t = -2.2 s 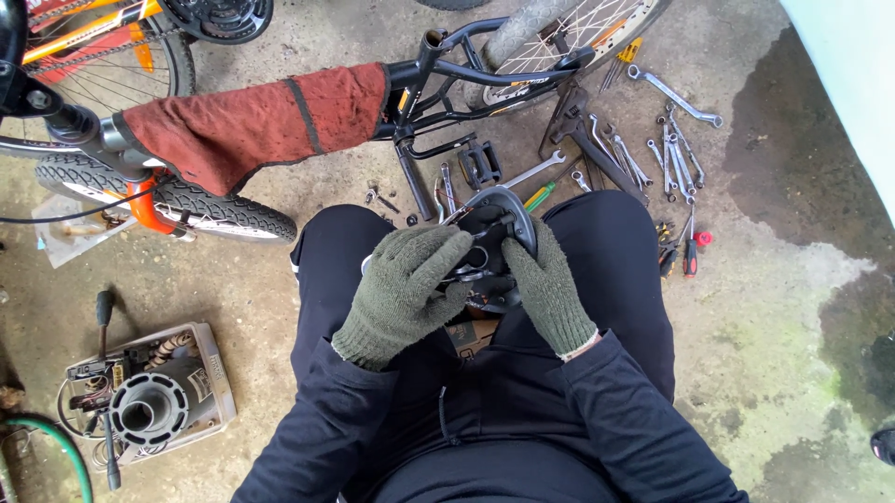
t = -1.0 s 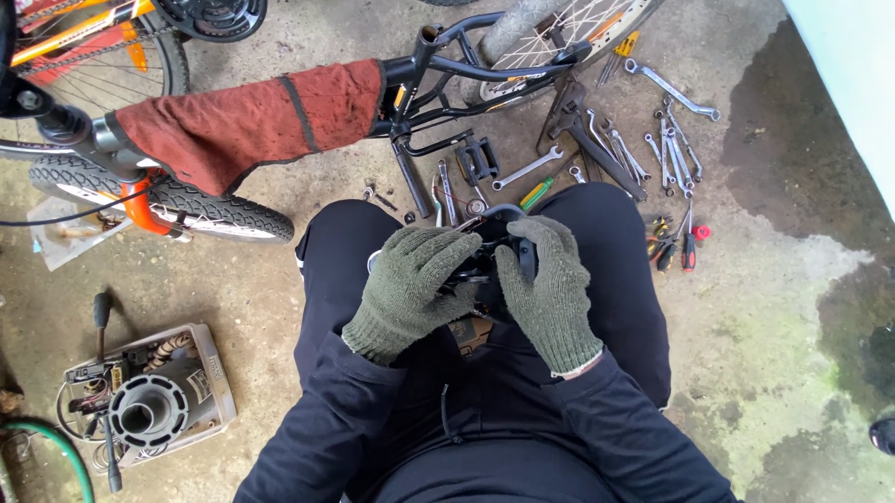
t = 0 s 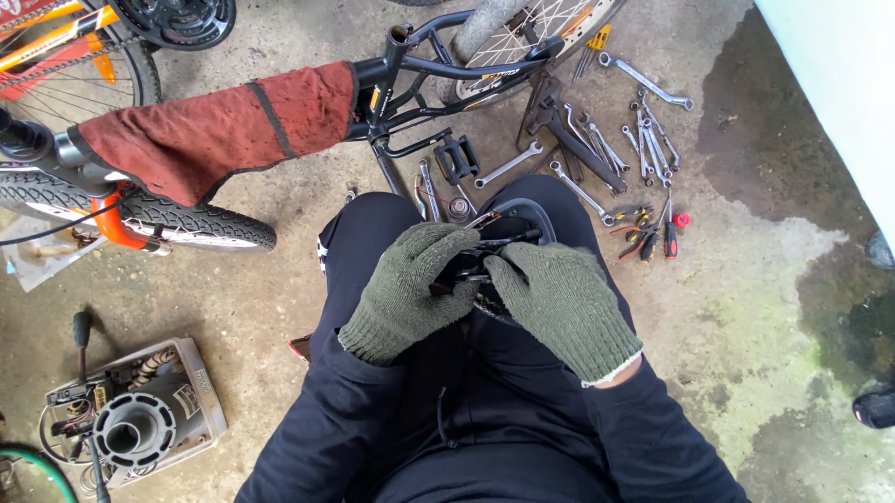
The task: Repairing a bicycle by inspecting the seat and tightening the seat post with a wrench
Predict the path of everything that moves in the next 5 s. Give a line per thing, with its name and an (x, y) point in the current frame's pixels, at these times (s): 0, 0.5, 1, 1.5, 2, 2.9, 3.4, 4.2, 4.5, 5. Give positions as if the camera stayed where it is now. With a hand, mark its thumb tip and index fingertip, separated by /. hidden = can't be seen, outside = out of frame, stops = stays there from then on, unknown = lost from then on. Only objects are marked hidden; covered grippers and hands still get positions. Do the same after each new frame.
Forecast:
right hand: (498, 270)/(508, 264) (484, 254)/(498, 264) (476, 264)/(481, 264) (471, 250)/(489, 255) (493, 269)/(504, 263) (493, 264)/(491, 265) (497, 282)/(492, 271) (485, 266)/(513, 261) (481, 270)/(512, 260) (504, 256)/(516, 254)

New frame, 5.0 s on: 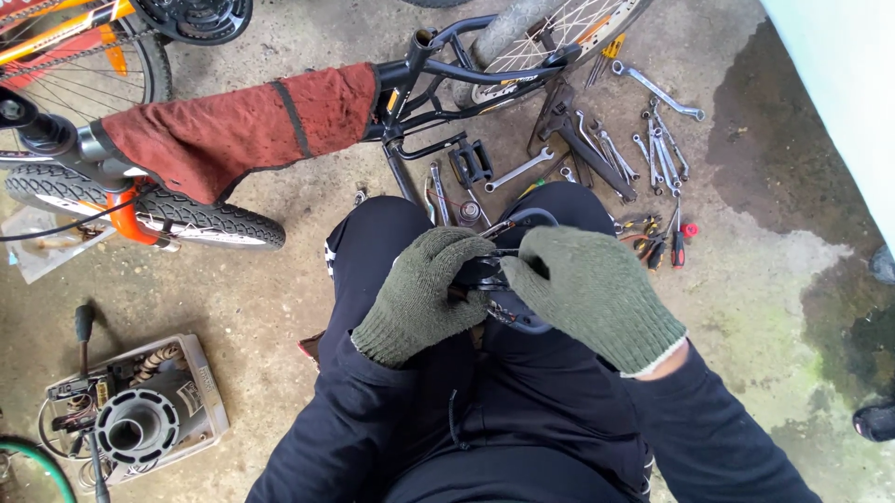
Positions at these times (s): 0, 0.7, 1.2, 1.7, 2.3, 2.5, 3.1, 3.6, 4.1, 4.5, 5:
left hand: (488, 298)/(489, 241) (486, 294)/(488, 240) (490, 293)/(490, 236) (486, 293)/(496, 241) (492, 288)/(496, 235) (489, 288)/(497, 237) (493, 287)/(499, 239) (494, 289)/(496, 239) (490, 295)/(496, 242) (484, 291)/(503, 264) (483, 291)/(498, 260)
right hand: (517, 261)/(528, 259) (518, 285)/(507, 270) (492, 272)/(488, 255) (508, 287)/(498, 263) (503, 286)/(495, 259) (503, 285)/(493, 251) (505, 283)/(489, 242) (495, 287)/(498, 243) (516, 283)/(498, 256) (499, 280)/(495, 258) (504, 283)/(500, 266)

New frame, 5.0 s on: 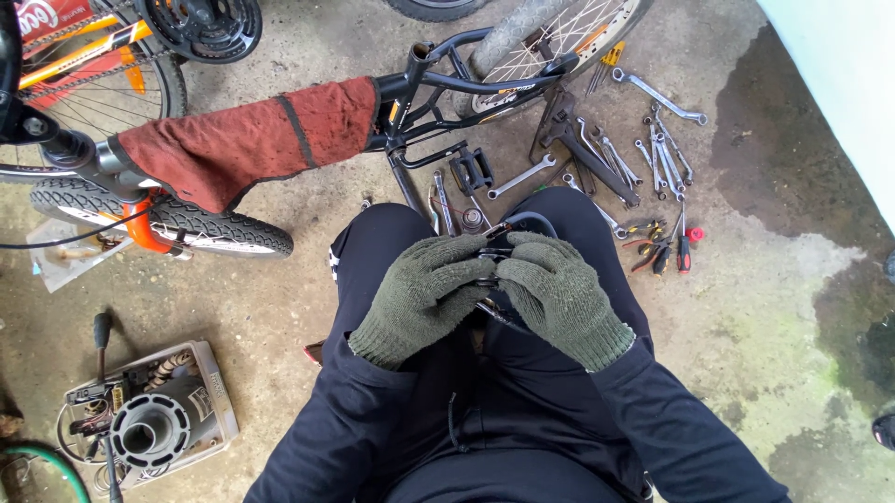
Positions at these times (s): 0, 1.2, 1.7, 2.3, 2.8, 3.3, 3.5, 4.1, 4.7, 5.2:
left hand: (482, 292)/(496, 261) (495, 305)/(478, 225) (492, 317)/(476, 236) (478, 285)/(473, 261) (477, 275)/(474, 272) (479, 277)/(480, 271) (481, 276)/(483, 270) (471, 276)/(470, 254) (480, 289)/(488, 250) (505, 303)/(491, 241)
right hand: (504, 283)/(500, 267) (522, 269)/(518, 219) (499, 299)/(509, 234) (511, 291)/(504, 239) (506, 293)/(502, 242) (500, 282)/(523, 254) (516, 278)/(526, 260) (515, 271)/(528, 274) (507, 269)/(534, 278) (508, 266)/(536, 268)

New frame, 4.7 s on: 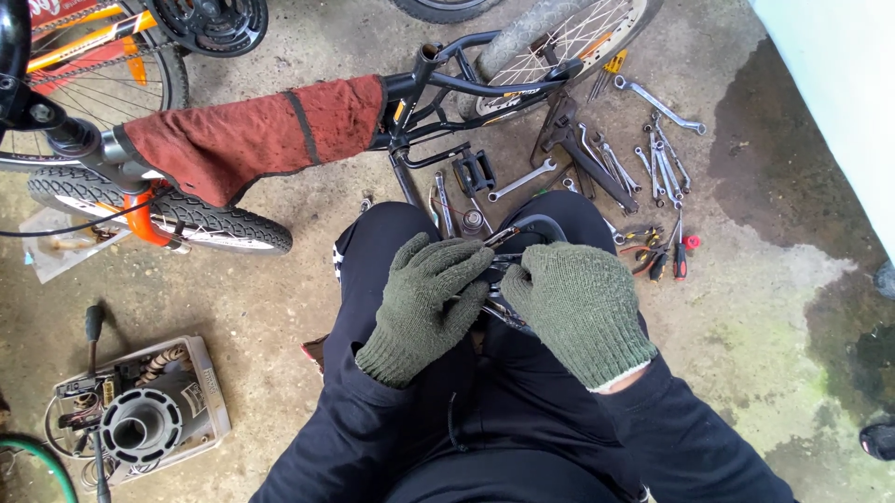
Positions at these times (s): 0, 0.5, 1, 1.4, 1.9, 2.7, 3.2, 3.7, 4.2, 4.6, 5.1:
left hand: (487, 291)/(496, 252) (510, 305)/(499, 243) (510, 299)/(497, 241) (513, 311)/(506, 257) (503, 295)/(506, 238) (511, 305)/(505, 244) (511, 301)/(504, 245) (508, 301)/(508, 243) (507, 308)/(507, 256) (507, 302)/(506, 251) (483, 275)/(474, 245)
right hand: (513, 271)/(539, 281) (515, 268)/(542, 271) (528, 267)/(539, 256) (530, 272)/(534, 256) (516, 274)/(539, 256) (514, 276)/(527, 255) (514, 279)/(521, 245) (507, 277)/(522, 245) (513, 280)/(523, 246) (531, 301)/(539, 244) (569, 289)/(564, 228)

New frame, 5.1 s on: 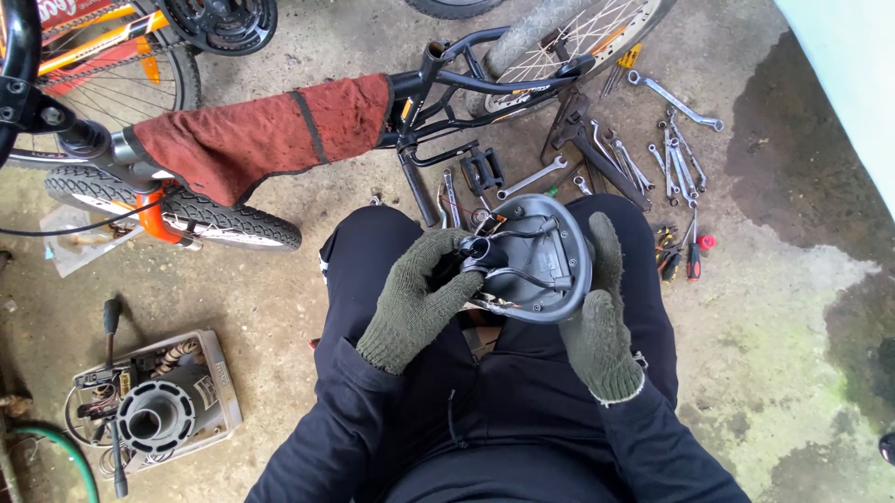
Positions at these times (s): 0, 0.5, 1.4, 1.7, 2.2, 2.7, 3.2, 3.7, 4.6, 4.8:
bicycle saddle with gray underside and metal clamp: (515, 260) (507, 257) (492, 234) (491, 232) (501, 234) (476, 252) (467, 260) (467, 263) (477, 278) (476, 278)
left hand: (486, 273)/(478, 243) (482, 271)/(474, 251) (458, 245)/(457, 226) (469, 255)/(454, 217) (468, 258)/(458, 222) (445, 231)/(468, 251) (453, 235)/(464, 219) (443, 255)/(463, 232) (469, 251)/(481, 254) (473, 254)/(485, 248)
right hand: (573, 288)/(569, 227) (577, 243)/(546, 202) (494, 283)/(502, 236) (493, 289)/(504, 229) (462, 272)/(487, 247) (467, 312)/(472, 270) (473, 301)/(532, 234) (468, 297)/(468, 238) (487, 282)/(476, 258) (492, 280)/(478, 263)

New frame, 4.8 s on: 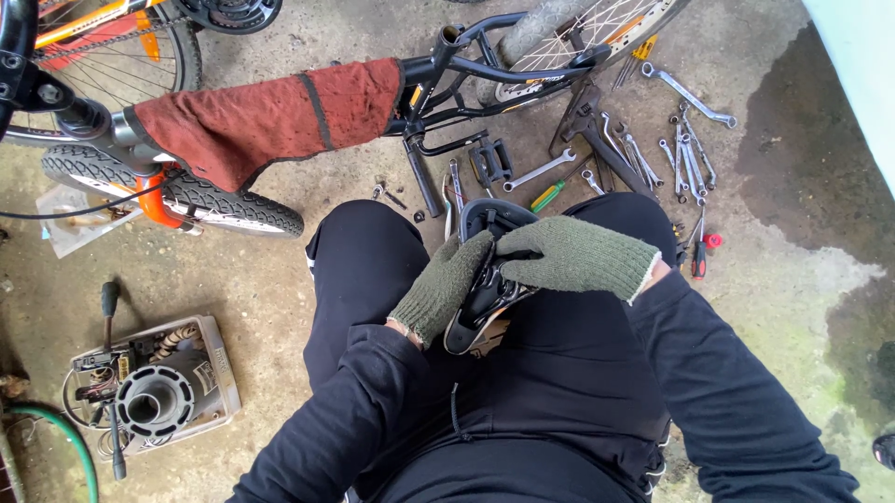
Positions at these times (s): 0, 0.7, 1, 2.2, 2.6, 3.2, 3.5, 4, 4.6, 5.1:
bicycle saddle with gray underside and metal clamp: (488, 268) (489, 269) (490, 268) (510, 269) (510, 268) (512, 268) (513, 265) (516, 259) (514, 256) (508, 251)
left hand: (486, 244)/(498, 238) (482, 239)/(495, 242) (495, 236)/(492, 237) (513, 270)/(496, 214) (519, 272)/(508, 220) (506, 266)/(501, 222) (512, 267)/(505, 212) (513, 275)/(504, 219) (497, 283)/(493, 233) (485, 270)/(479, 223)
right hand: (505, 271)/(490, 253) (507, 275)/(495, 255) (498, 277)/(496, 256) (534, 267)/(525, 245) (520, 268)/(534, 246) (524, 263)/(534, 242) (526, 272)/(535, 232) (507, 290)/(530, 235) (502, 290)/(531, 220) (500, 292)/(532, 220)

